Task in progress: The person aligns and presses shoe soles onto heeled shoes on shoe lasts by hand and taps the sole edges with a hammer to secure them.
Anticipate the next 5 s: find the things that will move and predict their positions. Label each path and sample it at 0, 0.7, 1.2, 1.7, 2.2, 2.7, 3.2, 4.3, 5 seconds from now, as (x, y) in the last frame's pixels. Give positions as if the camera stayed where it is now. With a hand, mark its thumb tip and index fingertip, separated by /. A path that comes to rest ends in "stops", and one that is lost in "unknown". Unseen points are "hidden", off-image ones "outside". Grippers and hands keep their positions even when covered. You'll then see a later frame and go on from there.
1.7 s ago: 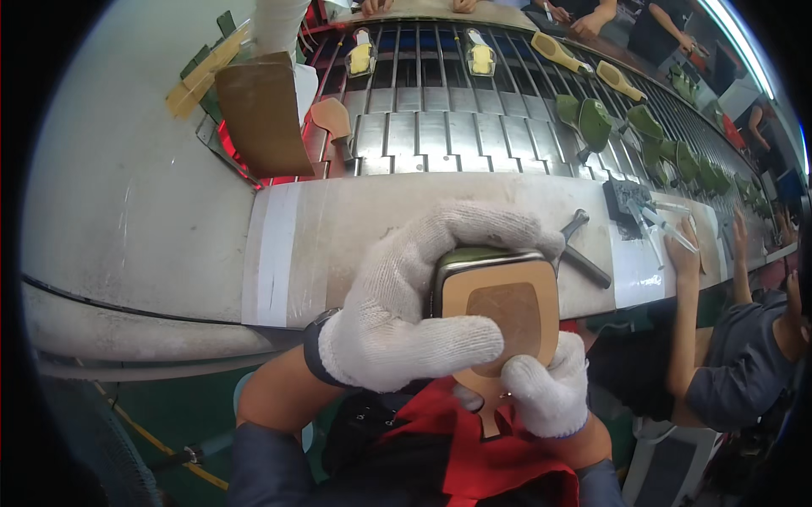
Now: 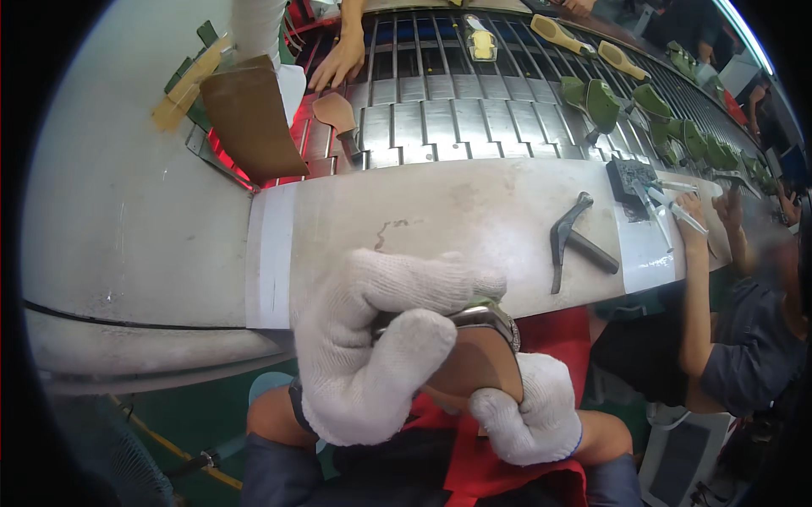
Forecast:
green and silver shoe upper on last: (476, 319) (398, 295) (406, 290) (467, 280) (426, 258) (410, 237) (401, 256) (430, 272) (435, 282)
tan sole with silver heel: (476, 365) (371, 343) (380, 328) (497, 263) (455, 297) (422, 287) (414, 292) (457, 280) (462, 288)
left hand: (426, 324)/(434, 279) (348, 255)/(323, 235) (366, 252)/(350, 198) (389, 232)/(402, 216) (402, 171)/(457, 200) (355, 171)/(450, 213) (384, 176)/(446, 212) (449, 162)/(472, 183) (439, 161)/(468, 188)
right hand: (453, 399)/(461, 391) (396, 380)/(409, 363) (416, 356)/(438, 322) (583, 271)/(564, 246) (455, 264)/(450, 205) (442, 284)/(428, 244) (436, 277)/(413, 228) (456, 209)/(462, 199) (458, 257)/(475, 238)

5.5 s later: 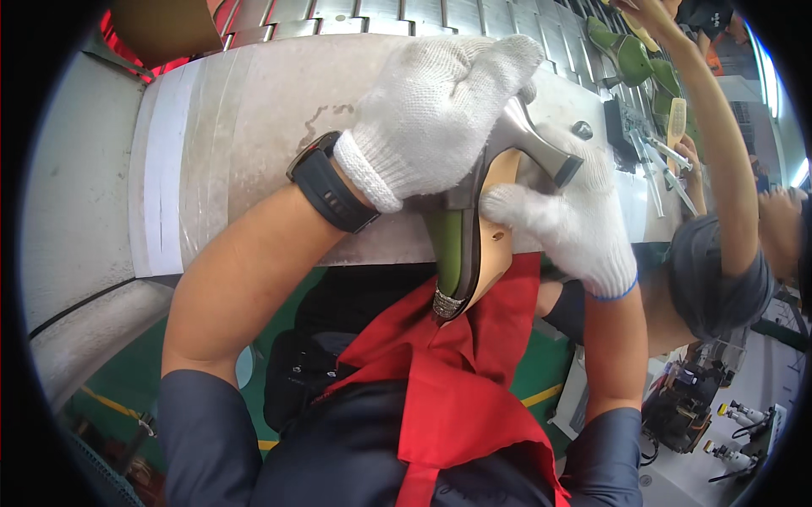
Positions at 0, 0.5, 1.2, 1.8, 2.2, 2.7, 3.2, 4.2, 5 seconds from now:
green and silver shoe upper on last: (453, 218) (457, 230) (396, 123) (522, 159) (520, 161) (519, 162) (531, 146) (539, 144) (548, 143)
tan sole with silver heel: (496, 222) (501, 236) (399, 146) (516, 189) (516, 197) (519, 204) (530, 186) (553, 156) (556, 148)
cobbler's hammer: (581, 131) (581, 131) (581, 131) (581, 131) (581, 131) (581, 131) (581, 131) (610, 193) (627, 117)
left hand: (527, 56)/(521, 88) (530, 57)/(533, 85) (402, 137)/(418, 80) (499, 207)/(514, 146) (497, 211)/(523, 162) (501, 213)/(526, 167) (506, 236)/(534, 145) (531, 174)/(558, 99) (528, 167)/(563, 104)
right hand: (481, 192)/(502, 159) (478, 189)/(496, 148) (448, 193)/(470, 163) (524, 190)/(537, 142) (531, 197)/(536, 139) (538, 185)/(534, 143) (568, 157)/(589, 123) (588, 185)/(589, 163) (602, 111)/(592, 100)

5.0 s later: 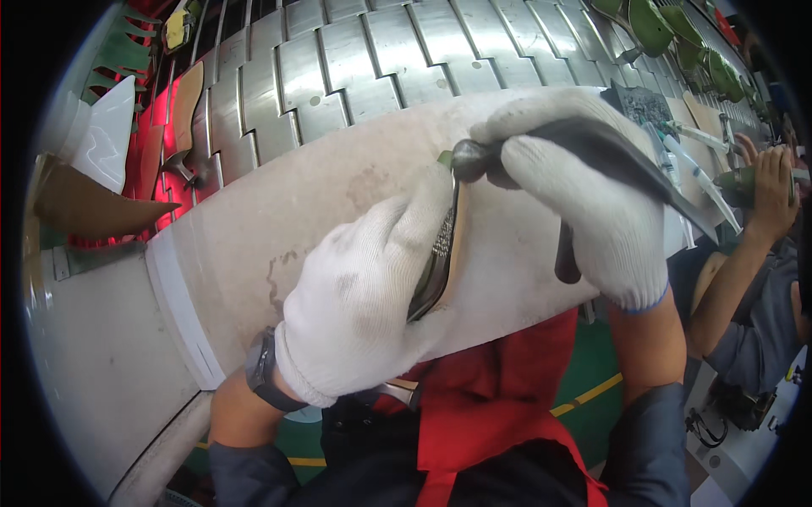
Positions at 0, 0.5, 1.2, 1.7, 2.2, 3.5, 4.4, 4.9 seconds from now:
green and silver shoe upper on last: (438, 253) (429, 262) (368, 290) (372, 293) (370, 292) (404, 471) (313, 372) (311, 338)
tan sole with silver heel: (455, 253) (452, 245) (405, 319) (393, 330) (410, 313) (443, 470) (381, 407) (371, 366)
cobbler's hammer: (577, 150) (525, 338) (482, 386) (461, 407) (468, 387) (571, 340) (500, 454) (487, 392)
left hand: (424, 293)/(441, 168) (426, 292)/(429, 171) (364, 298)/(373, 205) (377, 307)/(373, 218) (372, 297)/(369, 210) (467, 456)/(494, 459) (408, 400)/(365, 401) (388, 368)/(326, 380)
right hand: (517, 154)/(495, 130) (466, 327)/(467, 293) (426, 360)/(425, 344) (411, 393)/(399, 369) (418, 376)/(411, 354) (544, 342)/(526, 305) (458, 462)/(454, 443) (454, 400)/(433, 375)

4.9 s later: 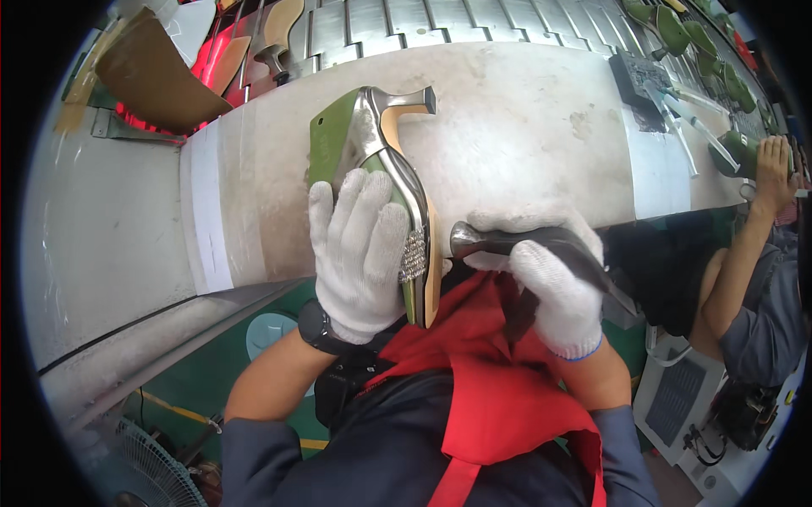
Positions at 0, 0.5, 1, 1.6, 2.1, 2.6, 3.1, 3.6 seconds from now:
green and silver shoe upper on last: (378, 177) (378, 174) (383, 176) (386, 174) (383, 186) (385, 187) (388, 183) (395, 195)
tan sole with silver heel: (429, 215) (423, 180) (436, 192) (437, 190) (430, 191) (432, 181) (434, 177) (432, 188)
cobbler's hammer: (539, 250) (572, 245) (562, 360) (607, 344) (586, 297) (570, 199) (552, 166) (521, 158)
left hand: (436, 243)/(393, 197) (417, 244)/(408, 211) (422, 244)/(415, 210) (417, 240)/(406, 203) (423, 248)/(408, 243) (440, 256)/(428, 235) (424, 250)/(427, 228) (408, 239)/(371, 98)
right hand: (512, 244)/(492, 220) (475, 261)/(468, 206) (470, 323)/(471, 306) (527, 358)/(528, 273) (482, 255)/(489, 206) (448, 168)/(463, 136) (466, 138)/(451, 117) (478, 55)/(443, 88)

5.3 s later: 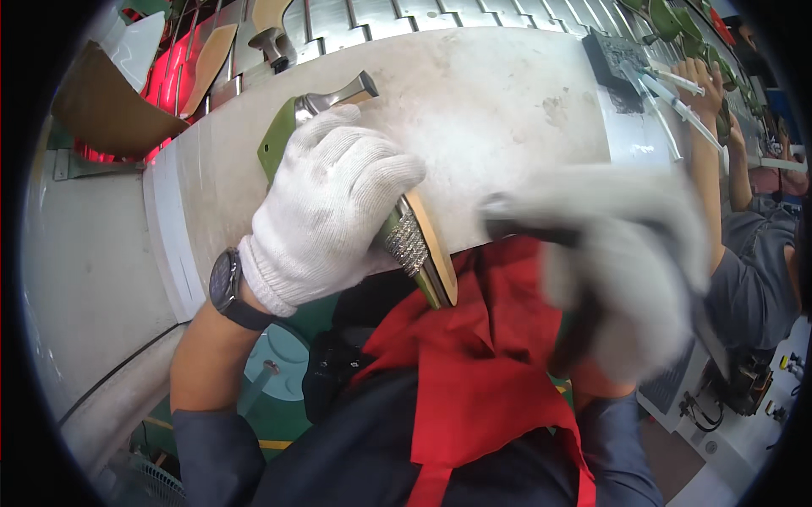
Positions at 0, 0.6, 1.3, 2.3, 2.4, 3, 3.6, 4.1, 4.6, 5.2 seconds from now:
green and silver shoe upper on last: (368, 203) (285, 185) outside outside stops
tan sole with silver heel: (421, 222) (321, 98) outside hidden hidden outside stops
cobbler's hammer: (590, 253) (569, 109) (582, 113) stops
green and silver shoe upper on last: hidden hidden hidden outside outside (243, 15) (252, 165) (136, 187) (128, 169) hidden
tan sole with silver heel: (258, 41) (258, 41) outside outside outside outside (461, 48) (468, 59) (523, 290) (581, 394)
left hand: (400, 229)/(422, 164) (337, 90)/(330, 37) (321, 27)/(268, 18) outside outside (265, 91)/(174, 61) (246, 256)/(190, 220) (112, 154)/(104, 111) (60, 144)/(102, 71) (606, 138)/outside
right hand: (592, 222)/(548, 205) (543, 167)/(573, 79) outside (476, 12)/(453, 4) (461, 15)/(453, 5) (467, 8)/outside (440, 90)/(462, 138) (454, 116)/(469, 116) (540, 311)/(518, 278) (570, 399)/(518, 359)

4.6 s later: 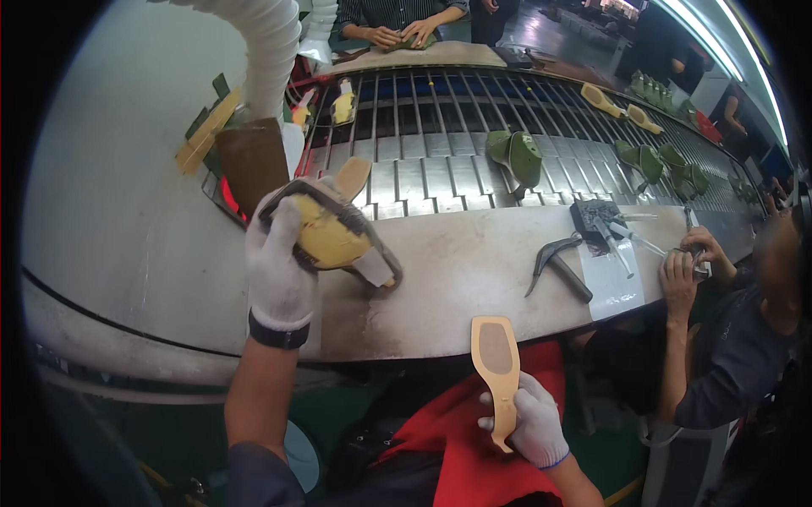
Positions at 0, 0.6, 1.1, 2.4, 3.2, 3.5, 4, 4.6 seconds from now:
green and silver shoe upper on last: (332, 236) (452, 274) (433, 270) (436, 263) (383, 230) (393, 226) (419, 321) (372, 305)
tan sole with silver heel: (499, 374) (495, 365) (460, 336) (461, 333) (492, 278) (483, 280) (416, 351) (345, 334)
left hand: (281, 196)/(304, 177) (452, 249)/(458, 202) (465, 381)/(473, 247) (400, 269)/(481, 255) (456, 206)/(488, 183) (450, 249)/(478, 194) (372, 318)/(374, 291) (349, 305)/(310, 251)
right hand: (512, 390)/(499, 373) (492, 373)/(469, 360) (464, 361)/(439, 360) (472, 355)/(445, 348) (504, 277)/(477, 280) (500, 287)/(473, 289) (416, 394)/(425, 396) (375, 381)/(393, 371)

